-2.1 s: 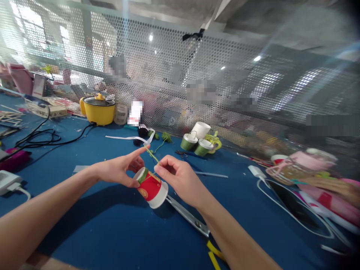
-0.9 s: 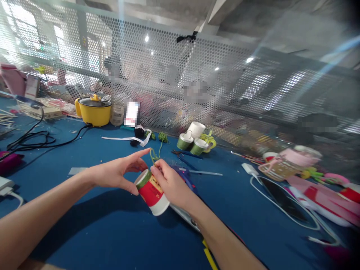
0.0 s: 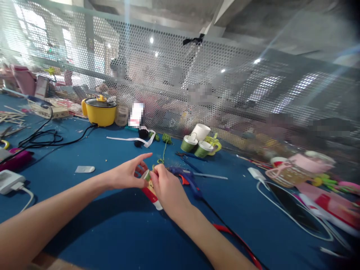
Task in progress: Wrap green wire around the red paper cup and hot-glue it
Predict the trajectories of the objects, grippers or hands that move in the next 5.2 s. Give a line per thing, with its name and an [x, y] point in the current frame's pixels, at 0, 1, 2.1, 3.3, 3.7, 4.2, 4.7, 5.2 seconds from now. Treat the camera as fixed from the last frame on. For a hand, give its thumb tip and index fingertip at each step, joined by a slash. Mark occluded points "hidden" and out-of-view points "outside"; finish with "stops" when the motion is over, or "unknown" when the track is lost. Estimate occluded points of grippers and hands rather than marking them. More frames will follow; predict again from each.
red paper cup: [151, 192] [150, 193] [151, 192] [158, 195] [160, 210] [160, 207] [158, 198] [156, 195]
green wire strand: [160, 161] [160, 162] [160, 161] [156, 170] [147, 162] [145, 168] [143, 166] [141, 164]
blue hot glue gun: [186, 177] [186, 177] [186, 177] [186, 177] [185, 176] [185, 174] [186, 173] [193, 182]
left hand: [147, 184]/[152, 155] [146, 183]/[153, 156] [148, 183]/[153, 157] [152, 187]/[156, 166] [151, 202]/[163, 170] [151, 201]/[159, 158] [149, 194]/[158, 153] [147, 190]/[156, 152]
right hand: [153, 172]/[152, 176] [152, 172]/[151, 179] [155, 172]/[154, 177] [157, 162]/[157, 169] [139, 138]/[139, 142] [187, 168]/[191, 173] [189, 180]/[191, 178] [182, 191]/[182, 196]

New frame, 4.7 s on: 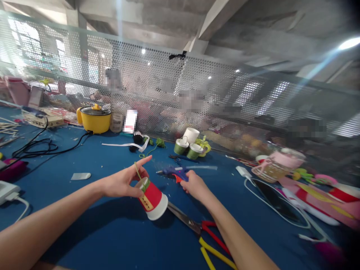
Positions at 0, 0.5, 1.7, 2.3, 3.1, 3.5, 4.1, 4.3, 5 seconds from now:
blue hot glue gun: [178, 174] [182, 180] [177, 195] [174, 198] [178, 195] [175, 197] [179, 190] [179, 189] [174, 198]
right hand: [182, 181]/[183, 179] [173, 189]/[174, 195] [172, 199]/[169, 204] [170, 200]/[168, 205] [172, 199]/[169, 203] [170, 202]/[167, 206] [171, 197]/[175, 207] [171, 196]/[175, 206] [169, 204]/[168, 211]

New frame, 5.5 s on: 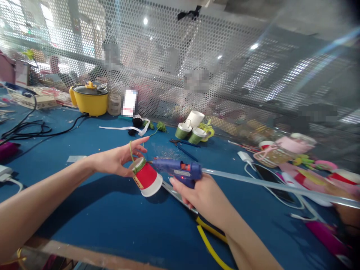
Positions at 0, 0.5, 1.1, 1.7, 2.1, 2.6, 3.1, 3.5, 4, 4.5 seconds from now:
green wire strand: [131, 149] [130, 146] [132, 148] [147, 146] [152, 146] [155, 143] [160, 144] [162, 147] stops
blue hot glue gun: [179, 170] [183, 150] hidden hidden hidden [179, 158] stops
left hand: [135, 177]/[150, 138] [134, 174]/[147, 135] [134, 175]/[148, 136] [137, 176]/[150, 137] [138, 181]/[152, 136] [139, 182]/[154, 135] [138, 184]/[153, 138] [144, 172]/[148, 145] [142, 172]/[149, 147] [142, 173]/[149, 149]
right hand: [170, 177]/[172, 184] [176, 156]/[180, 164] [155, 151]/[156, 154] [149, 154]/[153, 162] [150, 154]/[154, 162] [149, 154]/[155, 162] [152, 154]/[156, 162] [150, 158]/[151, 162] [149, 160]/[147, 162] [148, 161]/[147, 165]

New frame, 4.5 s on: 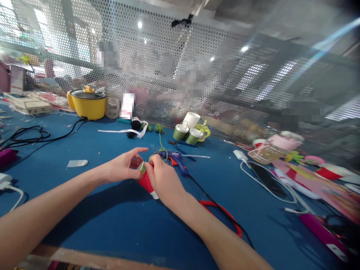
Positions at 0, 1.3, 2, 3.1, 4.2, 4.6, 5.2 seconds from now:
red paper cup: [147, 181] [155, 188] [148, 177] [144, 176] stops
green wire strand: [160, 151] [135, 159] [129, 153] stops
blue hot glue gun: [178, 160] [174, 157] [180, 167] [173, 179] [175, 174] stops
left hand: [144, 175]/[149, 151] [142, 186]/[152, 142] [136, 177]/[145, 137] [134, 174]/[142, 136] [133, 176]/[143, 137] stops
right hand: [148, 163]/[148, 167] [179, 163]/[182, 165] [171, 174]/[170, 178] [169, 181]/[171, 188] [172, 178]/[173, 187] [172, 180]/[171, 187] [173, 177]/[169, 182]

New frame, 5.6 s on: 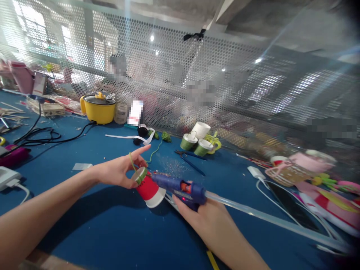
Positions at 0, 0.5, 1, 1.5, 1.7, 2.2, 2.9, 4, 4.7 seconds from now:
green wire strand: [132, 160] [132, 161] [132, 160] [131, 157] [131, 158] [142, 153] [150, 153] [149, 157] [151, 155]
blue hot glue gun: [181, 187] [180, 192] [181, 178] [177, 165] [172, 167] hidden hidden [179, 170] [179, 170]
left hand: [137, 186]/[150, 146] [136, 186]/[150, 146] [136, 187]/[150, 145] [134, 182]/[146, 140] [134, 182]/[147, 140] [135, 181]/[147, 139] [138, 187]/[152, 141] [146, 182]/[149, 148] [143, 188]/[151, 148]
right hand: [178, 191]/[174, 198] [175, 195]/[174, 203] [174, 185]/[176, 191] [176, 166]/[179, 176] [172, 166]/[175, 170] [142, 158]/[145, 164] [149, 160]/[154, 168] [150, 167]/[149, 172] [152, 162]/[152, 167]

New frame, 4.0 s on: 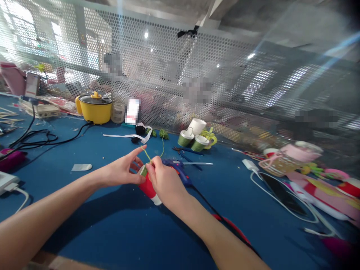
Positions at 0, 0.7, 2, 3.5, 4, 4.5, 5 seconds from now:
red paper cup: [149, 186] [152, 189] [162, 230] [152, 187] stops
green wire strand: [147, 155] [150, 152] [148, 174] [136, 161] stops
blue hot glue gun: [178, 167] [178, 167] [178, 167] [190, 170] [182, 186] [180, 189] [181, 191]
left hand: [145, 179]/[147, 146] [143, 185]/[149, 146] [146, 250]/[182, 178] [141, 185]/[146, 142] [141, 182]/[145, 142] [141, 183]/[145, 141] [139, 185]/[146, 142]

